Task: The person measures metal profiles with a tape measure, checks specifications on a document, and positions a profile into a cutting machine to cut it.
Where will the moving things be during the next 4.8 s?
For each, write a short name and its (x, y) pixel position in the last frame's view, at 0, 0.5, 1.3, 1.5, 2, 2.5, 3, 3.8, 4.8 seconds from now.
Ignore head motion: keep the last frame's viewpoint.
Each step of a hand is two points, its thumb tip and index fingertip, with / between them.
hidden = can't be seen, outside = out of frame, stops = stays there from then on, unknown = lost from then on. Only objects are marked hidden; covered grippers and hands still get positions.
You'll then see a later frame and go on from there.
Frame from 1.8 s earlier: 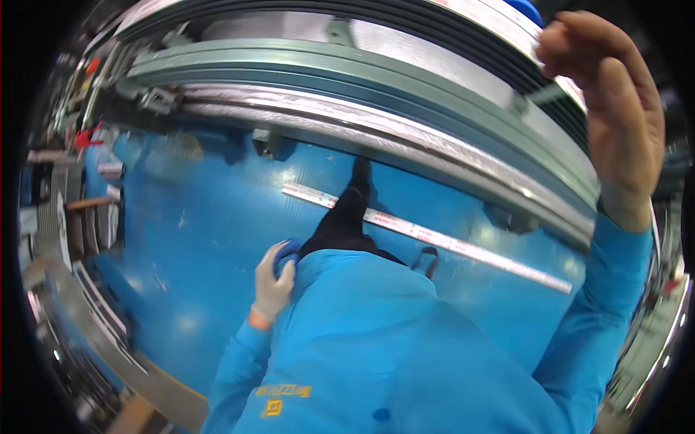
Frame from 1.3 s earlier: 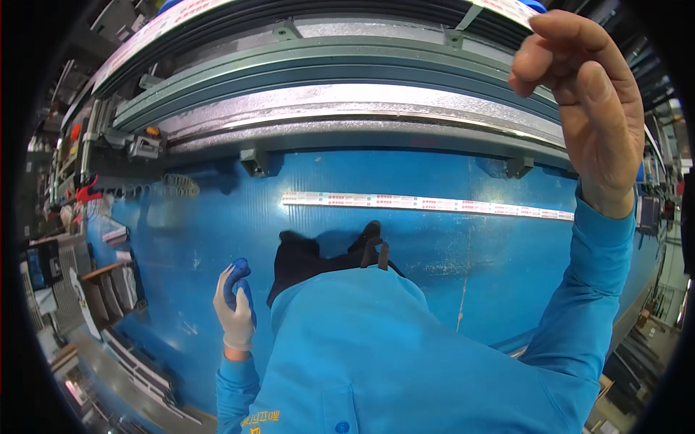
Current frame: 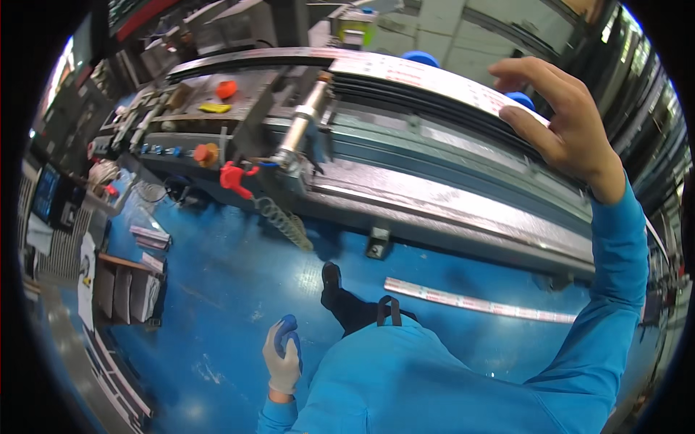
long metal profile with white printed film: (364, 58) (364, 58) (158, 64) (163, 62) (188, 53) (194, 52) (177, 51) stops
left hand: (292, 342)/(290, 321) (195, 293)/(190, 272) (120, 170)/(119, 153) (124, 128)/(126, 117) (154, 86)/(156, 88) (180, 83)/(184, 82) stops
right hand: (504, 105)/(492, 71) (339, 41)/(337, 30) (219, 56)/(228, 44) (215, 57)/(223, 43) (205, 74)/(214, 60) stops

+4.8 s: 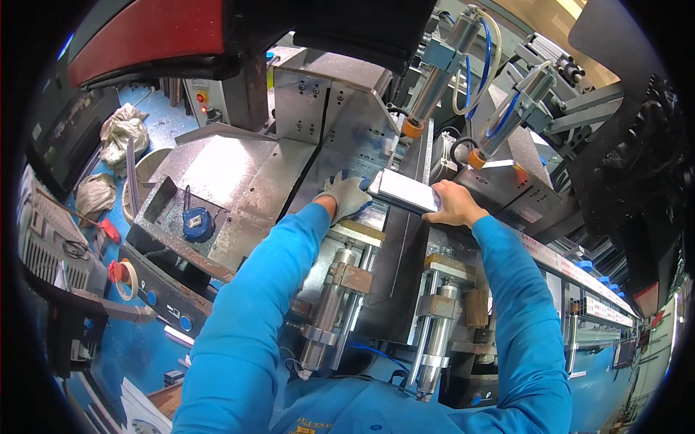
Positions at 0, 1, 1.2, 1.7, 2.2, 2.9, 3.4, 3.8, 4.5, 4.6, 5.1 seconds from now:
long metal profile with white printed film: (532, 247) (528, 246) (529, 246) (525, 246) (513, 242) (485, 221) (519, 242) (527, 245) (580, 291) stops
left hand: (365, 200)/(361, 187) (369, 195)/(359, 180) (368, 199)/(359, 182) (367, 203)/(359, 182) (366, 204)/(358, 182) (340, 193)/(338, 180) (362, 193)/(382, 162) (360, 189)/(378, 161) (475, 296)/(501, 280) (500, 376)/(529, 354) outside
right hand: (428, 218)/(436, 194) (430, 220)/(439, 194) (430, 219)/(439, 194) (430, 215)/(440, 195) (427, 214)/(436, 196) (398, 209)/(409, 189) (398, 209)/(409, 191) (404, 219)/(418, 194) outside outside outside/(560, 427)

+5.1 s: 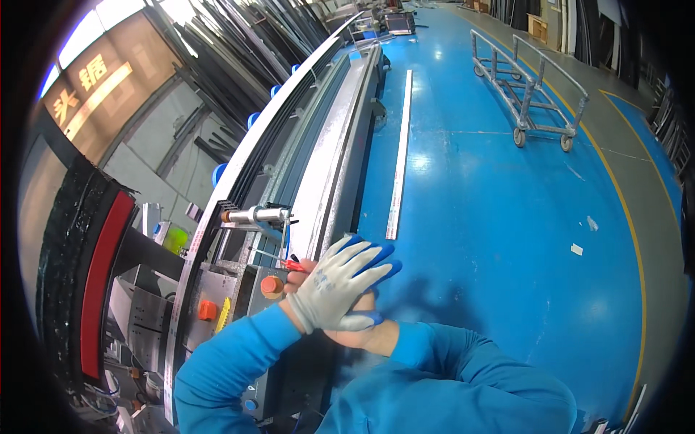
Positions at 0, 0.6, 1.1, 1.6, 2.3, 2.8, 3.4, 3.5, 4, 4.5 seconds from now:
long metal profile with white printed film: (226, 182) (222, 185) (231, 178) (217, 194) stops
left hand: (380, 310)/(386, 258) (275, 196)/(268, 174) (248, 207)/(237, 191) (354, 287)/(358, 262) (384, 385)/(389, 325) (371, 383)/(371, 324) (353, 385)/(345, 337) (350, 388)/(337, 342) (325, 416)/(300, 413) outside
right hand: (350, 264)/(302, 258) (227, 399)/(213, 387) outside (307, 407)/(301, 398) (367, 378)/(357, 356) (394, 361)/(391, 333) (400, 336)/(402, 305) (389, 333)/(388, 302) (346, 400)/(329, 386) outside

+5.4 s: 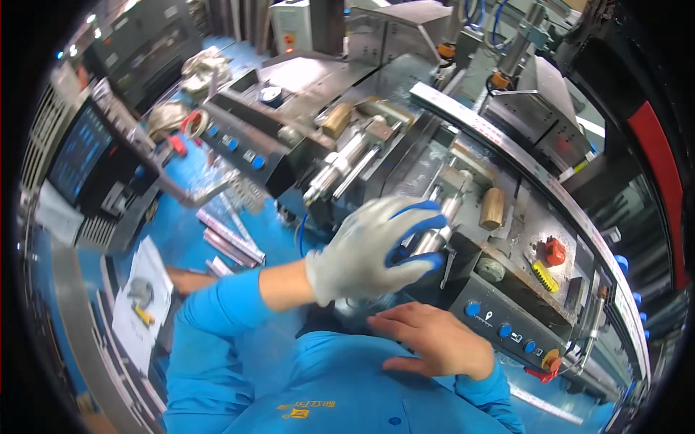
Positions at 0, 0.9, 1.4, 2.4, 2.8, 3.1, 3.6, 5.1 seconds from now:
long metal profile with white printed film: (543, 179) (528, 160) (502, 136) (500, 135) (487, 127) (513, 137) (539, 152) (549, 156)
left hand: (424, 253)/(431, 210) (437, 122)/(434, 97) (464, 125)/(468, 120) (456, 114)/(459, 102) (420, 84)/(417, 94) (418, 77)/(419, 91) (422, 113)/(416, 101) (424, 113)/(423, 100)
right hand: (390, 363)/(374, 320) (515, 175)/(525, 149) (508, 166)/(510, 137) (501, 168)/(509, 146) (484, 156)/(494, 134) (456, 135)/(469, 114) (462, 134)/(473, 118) (469, 131)/(476, 118)

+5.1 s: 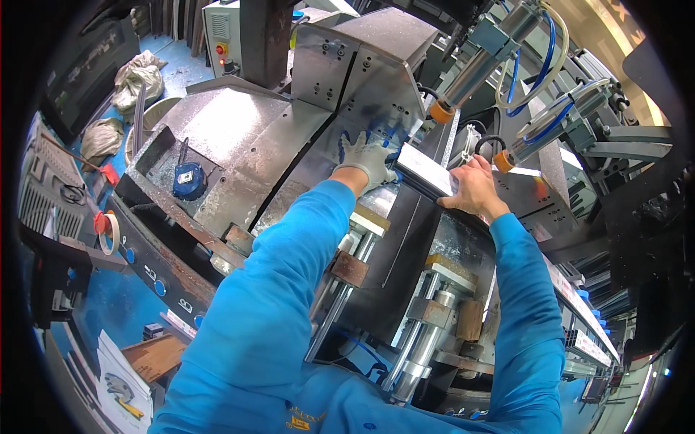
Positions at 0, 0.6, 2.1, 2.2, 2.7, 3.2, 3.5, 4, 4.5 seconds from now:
long metal profile with white printed film: (540, 255) (540, 256) (543, 260) (543, 260) (541, 259) (523, 243) (532, 254) (525, 248) (519, 245)
left hand: (393, 177)/(391, 154) (378, 170)/(381, 153) (385, 175)/(388, 152) (387, 175)/(388, 152) (386, 178)/(388, 152) (369, 168)/(374, 138) (332, 197)/(338, 168) (421, 210)/(450, 180) (423, 198)/(445, 169)
right hand: (447, 202)/(455, 181) (441, 209)/(451, 176) (443, 205)/(456, 178) (443, 206)/(457, 179) (441, 205)/(453, 177) (446, 209)/(457, 191) (498, 264)/(502, 269) (438, 361)/(451, 351) (462, 422)/(470, 413)

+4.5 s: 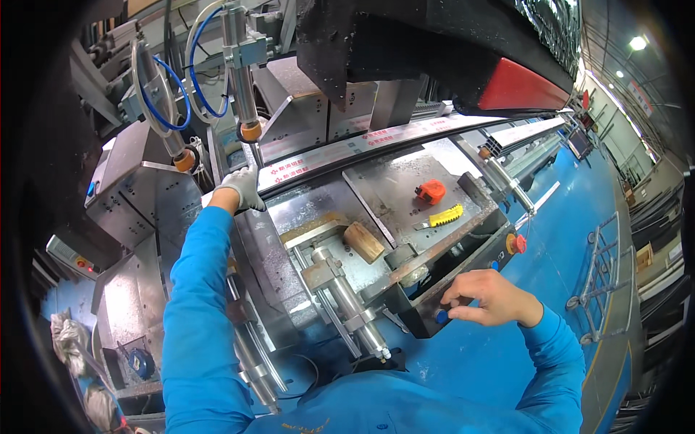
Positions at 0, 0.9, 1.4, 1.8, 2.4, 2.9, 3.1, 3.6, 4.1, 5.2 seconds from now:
long metal profile with white printed film: (364, 145) (375, 142) (410, 123) stops
left hand: (256, 209)/(250, 174) (229, 219)/(226, 186) (239, 217)/(241, 171) (471, 255)/(485, 220) (559, 233)/(559, 223) (561, 245)/(559, 230) (524, 260)/(522, 246) outside outside outside/(124, 432)
right hand: (448, 316)/(447, 303) (453, 303)/(450, 293) (509, 324)/(507, 314) (535, 320)/(533, 313) (556, 273)/(556, 272) (554, 249)/(555, 250) (551, 248)/(552, 249) (531, 254)/(530, 254) (522, 296)/(520, 299) (459, 403)/(455, 400)

